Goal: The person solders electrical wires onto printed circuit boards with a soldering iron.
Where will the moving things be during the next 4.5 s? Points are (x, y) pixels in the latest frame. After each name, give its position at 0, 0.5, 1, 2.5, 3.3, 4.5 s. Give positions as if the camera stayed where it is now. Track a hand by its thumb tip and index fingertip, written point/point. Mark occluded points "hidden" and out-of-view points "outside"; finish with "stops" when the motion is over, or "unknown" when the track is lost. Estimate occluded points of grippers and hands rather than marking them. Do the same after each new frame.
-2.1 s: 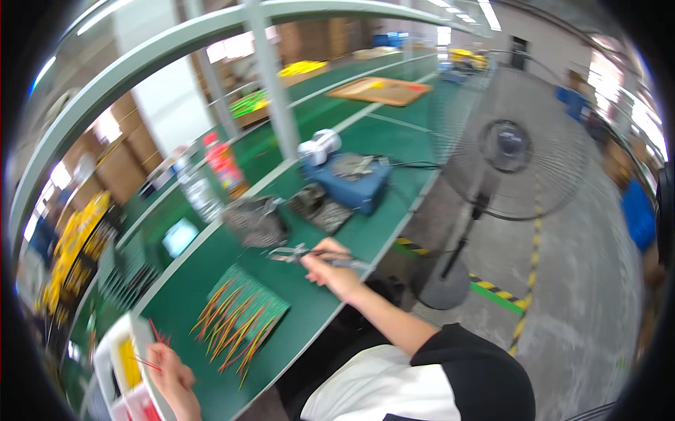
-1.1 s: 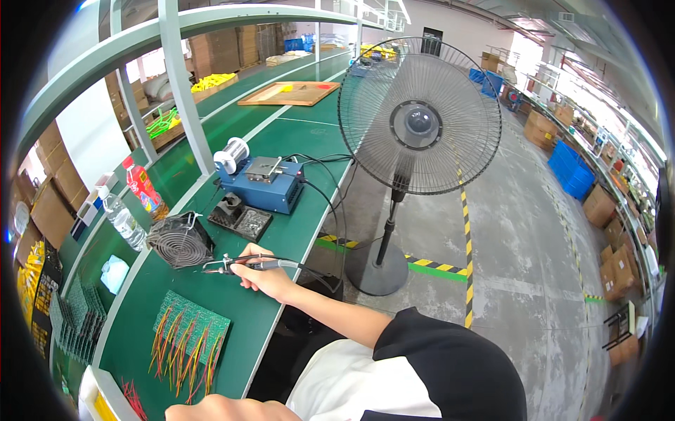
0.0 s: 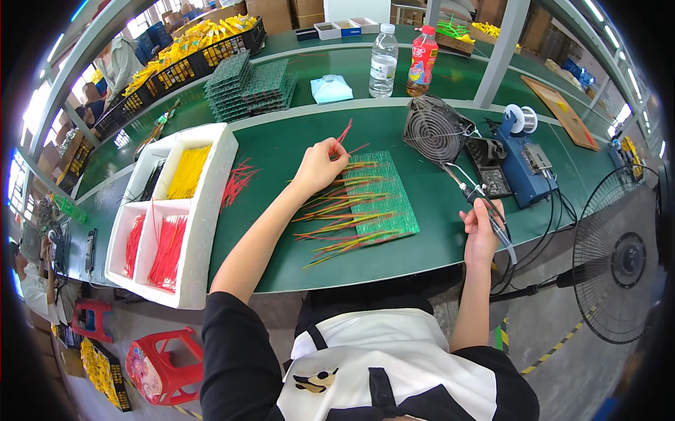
soldering iron with solder feed tube: (480, 202) (478, 202) (478, 197) (434, 207) (438, 204) (470, 204)
small bunch of red wires: (340, 144) (356, 165) (354, 172) (354, 176) (354, 176) (347, 163)
left hand: (344, 158)/(340, 157) (353, 181)/(353, 179) (356, 182)/(354, 181) (354, 186)/(355, 181) (356, 185)/(354, 182) (340, 167)/(339, 169)
right hand: (478, 199)/(479, 205) (475, 199)/(476, 205) (473, 192)/(476, 198) (426, 202)/(434, 205) (436, 201)/(441, 204) (466, 197)/(469, 203)

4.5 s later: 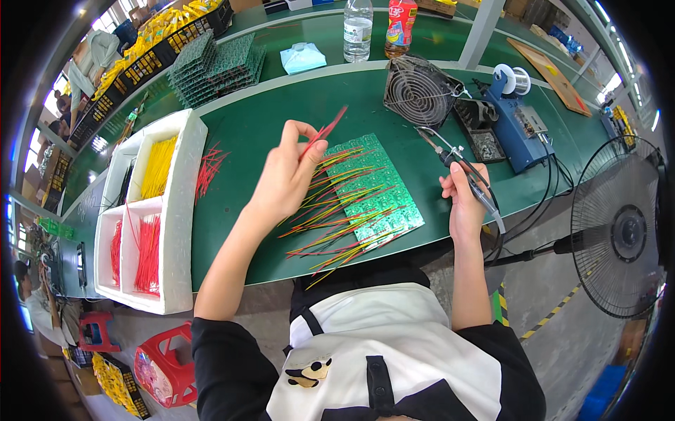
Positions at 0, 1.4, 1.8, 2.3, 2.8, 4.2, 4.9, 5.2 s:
soldering iron with solder feed tube: (461, 171) (434, 186) (433, 186) (439, 186) (465, 175) (454, 178) (444, 186) (440, 189)
small bunch of red wires: (321, 135) (337, 174) (338, 172) (339, 172) (329, 154) (349, 174) stops
green circuit board with attached wires: (371, 192) (371, 192) (371, 192) (371, 192) (371, 192) (366, 176) stops
left hand: (313, 139)/(312, 142) (334, 174)/(340, 168) (336, 175)/(341, 166) (336, 172)/(343, 165) (323, 161)/(329, 154) (343, 174)/(345, 171) (346, 172)/(355, 164) (348, 173)/(352, 167)
right hand: (456, 164)/(459, 169) (433, 182)/(439, 187) (432, 183)/(439, 188) (439, 181)/(445, 189) (466, 172)/(466, 178) (451, 178)/(457, 181) (441, 185)/(450, 186) (441, 187)/(448, 192)

